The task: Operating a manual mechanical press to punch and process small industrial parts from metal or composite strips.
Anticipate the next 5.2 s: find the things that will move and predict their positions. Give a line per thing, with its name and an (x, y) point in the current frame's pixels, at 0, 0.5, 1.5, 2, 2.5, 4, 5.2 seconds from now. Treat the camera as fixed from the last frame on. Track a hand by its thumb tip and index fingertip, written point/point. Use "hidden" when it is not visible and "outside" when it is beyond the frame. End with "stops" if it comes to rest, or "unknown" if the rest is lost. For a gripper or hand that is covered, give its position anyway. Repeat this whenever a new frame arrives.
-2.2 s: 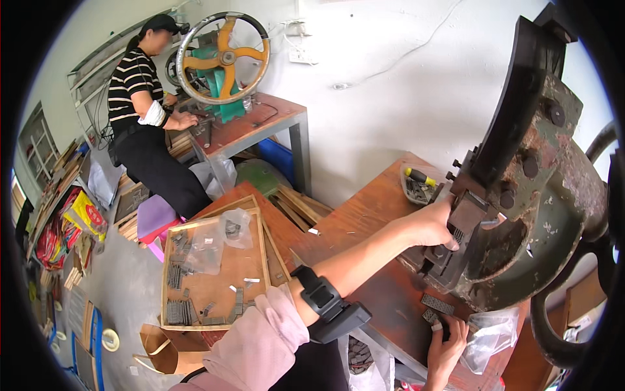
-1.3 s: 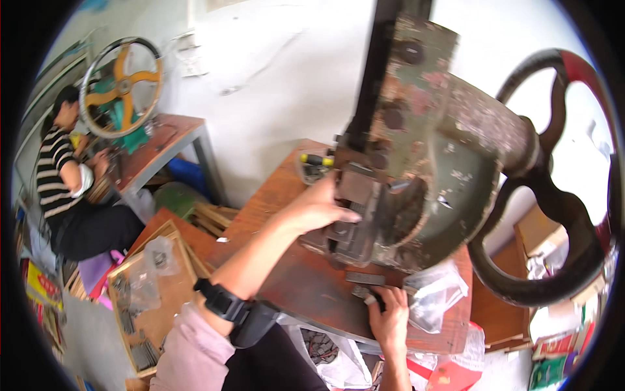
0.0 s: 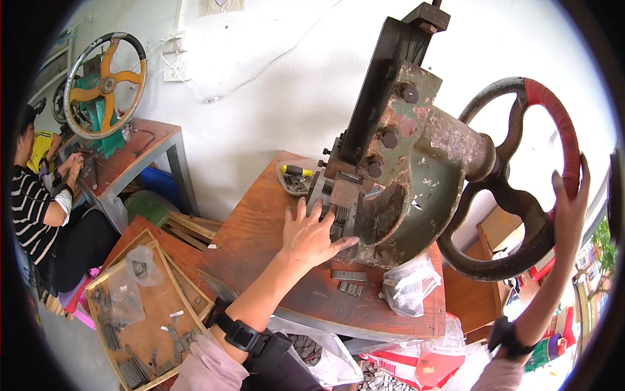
bunch of metal link strips: (339, 215) (342, 219) (324, 206) (330, 211) (337, 216) (328, 209) (314, 199)
left hand: (354, 241)/(331, 209) (359, 238)/(334, 209) (333, 212)/(324, 203) (344, 213)/(323, 209) (344, 228)/(326, 202) (328, 204)/(321, 195) (312, 212)/(309, 210)
right hand: (559, 170)/(574, 155) (550, 198)/(561, 194) (541, 92)/(547, 115) (555, 110)/(558, 131) (571, 115)/(565, 125) (556, 111)/(558, 129) (560, 113)/(558, 129)

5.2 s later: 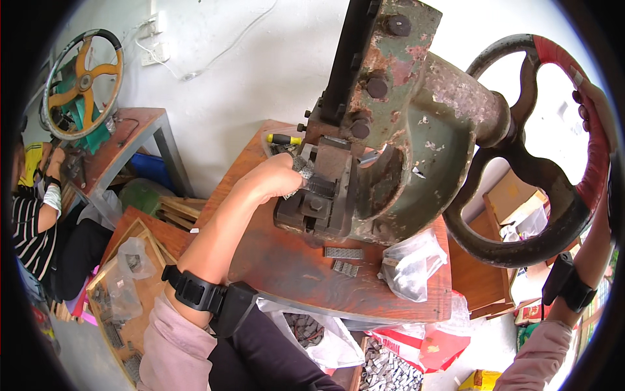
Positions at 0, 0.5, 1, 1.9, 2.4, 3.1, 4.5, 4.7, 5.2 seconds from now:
press handwheel with red tape: (525, 149) (514, 145) (513, 140) (518, 141) (516, 148) stops
bunch of metal link strips: (302, 169) (245, 248) (228, 307) (255, 322) (288, 337) (319, 338) (267, 265) (293, 273) hidden
left hand: (300, 184)/(297, 182) (244, 255)/(255, 235) (233, 316)/(240, 286) (252, 333)/(254, 302) (277, 351)/(283, 322) (308, 348)/(318, 324) (275, 266)/(266, 255) (299, 275)/(292, 260) (335, 270)/(333, 261)
right hand: (579, 80)/(577, 98) (569, 72)/(563, 95) (582, 83)/(583, 96) (592, 163)/(603, 155) (293, 348)/(303, 332) (331, 344)/(330, 336) (352, 275)/(363, 265) (361, 275)/(366, 268) (364, 277)/(367, 266)

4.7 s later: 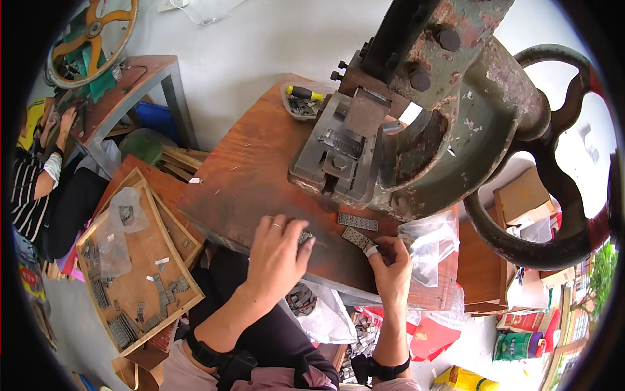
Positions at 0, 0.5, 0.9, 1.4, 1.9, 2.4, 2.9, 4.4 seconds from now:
metal link strip: hidden hidden hidden hidden hidden hidden (129, 306) (151, 300)
left hand: (307, 240)/(301, 223) (344, 239)/(344, 230) (309, 267)/(305, 256) (120, 309)/(109, 306) (108, 280)/(96, 275) (108, 265)/(103, 256) (127, 305)/(128, 306) (155, 304)/(155, 301)
right hand: (371, 248)/(377, 242) (374, 251)/(378, 240) (386, 241)/(392, 231) (382, 253)/(395, 241) (201, 279)/(201, 267) (152, 274)/(142, 264) (134, 306)/(129, 291) (155, 298)/(152, 295)

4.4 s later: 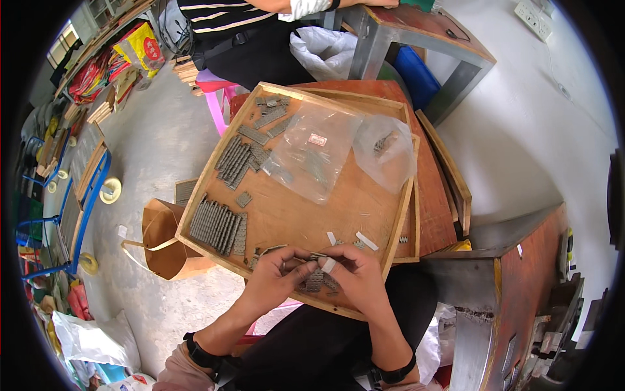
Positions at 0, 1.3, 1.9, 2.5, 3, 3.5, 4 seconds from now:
metal link strip: (314, 258) (336, 226) stops
metal link strip: (279, 127) (276, 161) (308, 239) (325, 269) (388, 237) (400, 243) (317, 287)
left hand: (311, 264)/(312, 257) (272, 158)/(272, 150) (303, 258)/(296, 226) (322, 275)/(322, 260) (313, 288)/(313, 280) (327, 301)/(332, 290) (308, 285)/(312, 278)
right hand: (323, 262)/(318, 251) (342, 250)/(347, 231) (346, 239)/(326, 236) (333, 272)/(330, 256) (396, 233)/(391, 228) (403, 241)/(401, 233) (325, 286)/(327, 280)

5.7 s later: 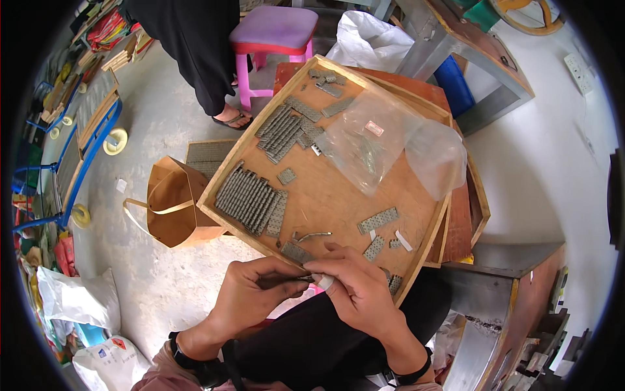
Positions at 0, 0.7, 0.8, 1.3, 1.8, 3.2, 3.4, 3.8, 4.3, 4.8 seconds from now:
metal link strip: (305, 279) (332, 315) (335, 316) (360, 310) (375, 321) hidden hidden hidden hidden hidden
metal link strip: (337, 107) (337, 107) (337, 107) (337, 107) (337, 107) (337, 107) (327, 107) (308, 107) (331, 278) (359, 297)
left hand: (298, 283)/(302, 273) (324, 323)/(326, 312) (332, 323)/(333, 312) (349, 310)/(338, 281) (358, 320)/(361, 284) (310, 113)/(306, 103) (329, 111)/(319, 97) (314, 120)/(305, 107) (336, 265)/(336, 276) (339, 294)/(345, 289)
right hand: (326, 279)/(307, 263) (352, 315)/(343, 307) (351, 314)/(345, 305) (349, 321)/(363, 297) (362, 331)/(379, 309) outside/(467, 387) (464, 379)/(465, 368) (450, 332)/(451, 326) (362, 264)/(360, 240) (361, 301)/(367, 282)

